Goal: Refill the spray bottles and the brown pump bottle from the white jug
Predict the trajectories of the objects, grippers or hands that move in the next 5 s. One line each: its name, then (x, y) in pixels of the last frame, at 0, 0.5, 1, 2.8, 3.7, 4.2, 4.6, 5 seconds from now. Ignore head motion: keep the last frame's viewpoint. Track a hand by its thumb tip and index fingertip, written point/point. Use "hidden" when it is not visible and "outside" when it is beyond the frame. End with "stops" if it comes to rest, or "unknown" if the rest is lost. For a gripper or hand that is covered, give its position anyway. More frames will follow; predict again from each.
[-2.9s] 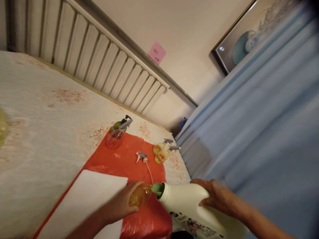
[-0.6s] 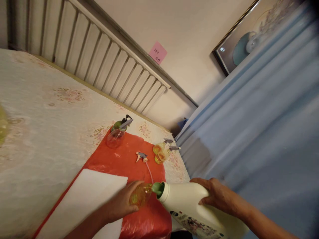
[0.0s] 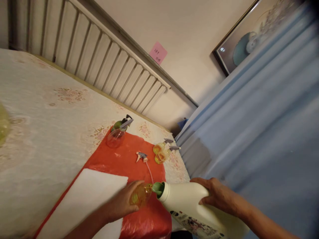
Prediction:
white jug with green spout: (193, 206) (193, 207) (194, 207) (132, 149) (120, 150) stops
left hand: (141, 208)/(145, 181) (141, 208)/(146, 181) (141, 208)/(145, 181) (140, 209)/(144, 184) (131, 211)/(141, 180) (114, 193)/(117, 181) (102, 189)/(102, 182) (99, 189)/(100, 181)
right hand: (202, 203)/(191, 186) (202, 203)/(191, 188) (202, 204)/(192, 188) (145, 150)/(145, 145) (156, 175)/(157, 168) (155, 208)/(153, 194) (145, 203)/(150, 182) (157, 174)/(155, 173)

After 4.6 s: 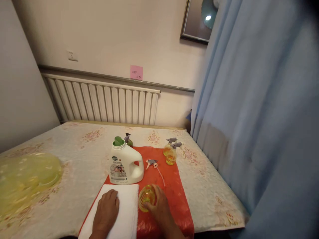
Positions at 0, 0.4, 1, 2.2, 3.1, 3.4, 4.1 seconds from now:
grey trigger spray head with tube: (153, 163) (153, 163) hidden hidden (150, 186) stops
right hand: (149, 203)/(152, 185) (162, 175)/(161, 175) unknown

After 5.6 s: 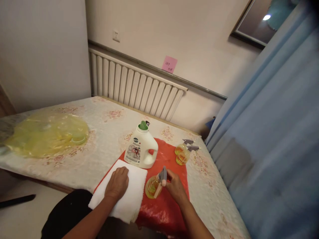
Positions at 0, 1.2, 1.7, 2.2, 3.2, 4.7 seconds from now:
left hand: (126, 176)/(129, 174) (159, 187)/(158, 175) (159, 179)/(161, 176) (160, 181)/(162, 177) (162, 180)/(162, 175) (161, 180)/(162, 179)

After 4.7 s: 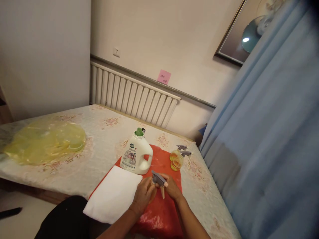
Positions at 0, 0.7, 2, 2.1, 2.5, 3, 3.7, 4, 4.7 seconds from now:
right hand: (157, 183)/(153, 180) (153, 183)/(157, 183) (154, 183)/(153, 177) (155, 183)/(154, 179) (152, 183)/(155, 182) (154, 182)/(155, 183) (152, 185)/(153, 185) (152, 184)/(152, 184) (153, 183)/(153, 188)

